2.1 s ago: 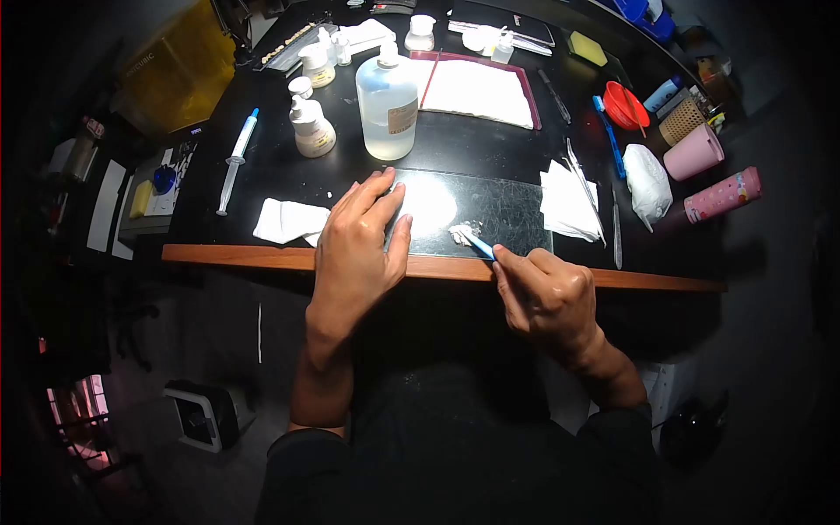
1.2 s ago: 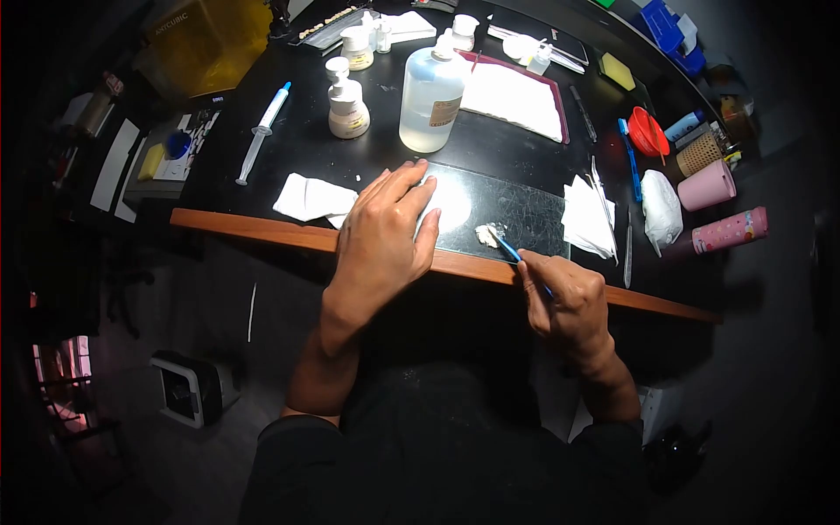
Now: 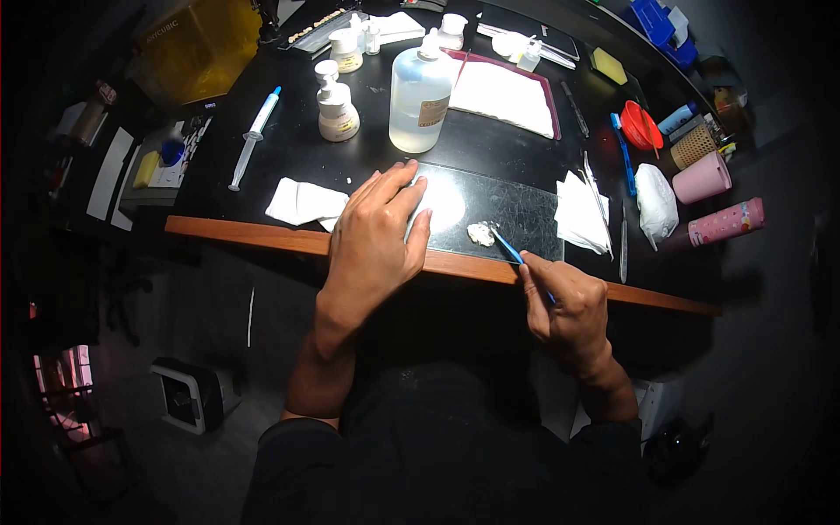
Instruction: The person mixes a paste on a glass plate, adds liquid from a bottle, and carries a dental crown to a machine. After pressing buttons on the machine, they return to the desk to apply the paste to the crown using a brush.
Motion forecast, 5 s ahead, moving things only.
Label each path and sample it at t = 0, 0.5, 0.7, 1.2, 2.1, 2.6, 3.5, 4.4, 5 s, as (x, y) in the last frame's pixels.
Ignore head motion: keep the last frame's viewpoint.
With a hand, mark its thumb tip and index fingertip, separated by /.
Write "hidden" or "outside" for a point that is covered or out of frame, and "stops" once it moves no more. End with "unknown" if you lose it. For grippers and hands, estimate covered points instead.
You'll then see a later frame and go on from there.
blue mixing spatula: (513, 252) (497, 252) (493, 252) (503, 252) (490, 255) (501, 254) stops
right hand: (522, 272)/(524, 253) (509, 278)/(509, 253) (506, 276)/(503, 252) (515, 274)/(514, 255) (507, 279)/(507, 256) (518, 276)/(516, 257) stops

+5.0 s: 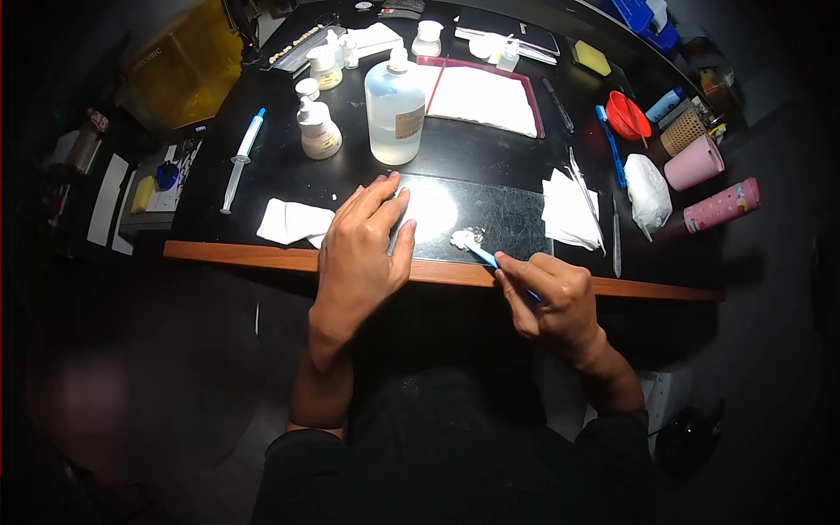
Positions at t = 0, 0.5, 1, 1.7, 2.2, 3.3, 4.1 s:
blue mixing spatula: (488, 257) (494, 252) (513, 247) (544, 240) stops
large translucent dropper bottle: (395, 112) (395, 112) (395, 112) (415, 127) (411, 211) (413, 214) (395, 101)
left hand: (407, 220)/(404, 191) (407, 220)/(404, 192) (392, 184)/(372, 133) (444, 160)/(419, 90) (391, 231)/(448, 186) (402, 221)/(452, 188) (436, 124)/(404, 69)
right hand: (503, 274)/(500, 256) (507, 269)/(506, 254) (527, 259)/(519, 247) (556, 258)/(546, 241) (563, 253)/(552, 236) (560, 254)/(554, 235) (553, 256)/(550, 235)

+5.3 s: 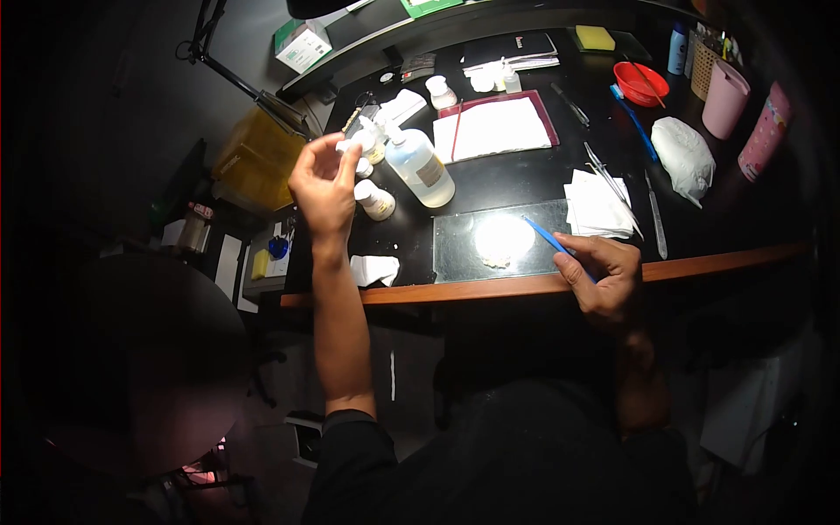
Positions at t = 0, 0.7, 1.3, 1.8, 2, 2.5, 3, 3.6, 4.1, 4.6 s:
blue mixing spatula: (551, 240) (550, 239) (547, 239) (541, 242) (536, 259) (506, 272) stops
small white bottle cap: (345, 146) (390, 126) (400, 134) (391, 134) stops
left hand: (359, 144)/(349, 137) (392, 130)/(387, 106) (377, 130)/(387, 126) (371, 136)/(376, 122) (381, 191)/(363, 171) (438, 247)/(439, 238) stops
right hand: (560, 258)/(557, 237) (561, 257)/(558, 236) (557, 258)/(554, 237) (550, 261)/(549, 238) (549, 279)/(545, 257) (523, 298)/(511, 268) (526, 296)/(505, 265) stops

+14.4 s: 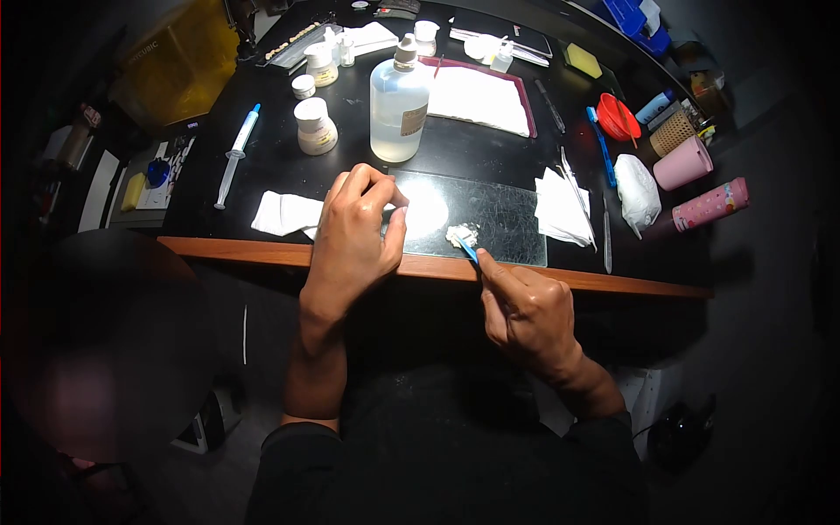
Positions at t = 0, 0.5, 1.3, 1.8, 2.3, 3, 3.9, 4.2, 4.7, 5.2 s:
right hand: (494, 286)/(481, 252) (495, 284)/(483, 250) (496, 281)/(490, 248) (493, 278)/(489, 247) (494, 284)/(481, 252) (490, 287)/(481, 249) (489, 294)/(490, 255) (475, 298)/(481, 260) (485, 288)/(485, 250) (485, 283)/(480, 251)

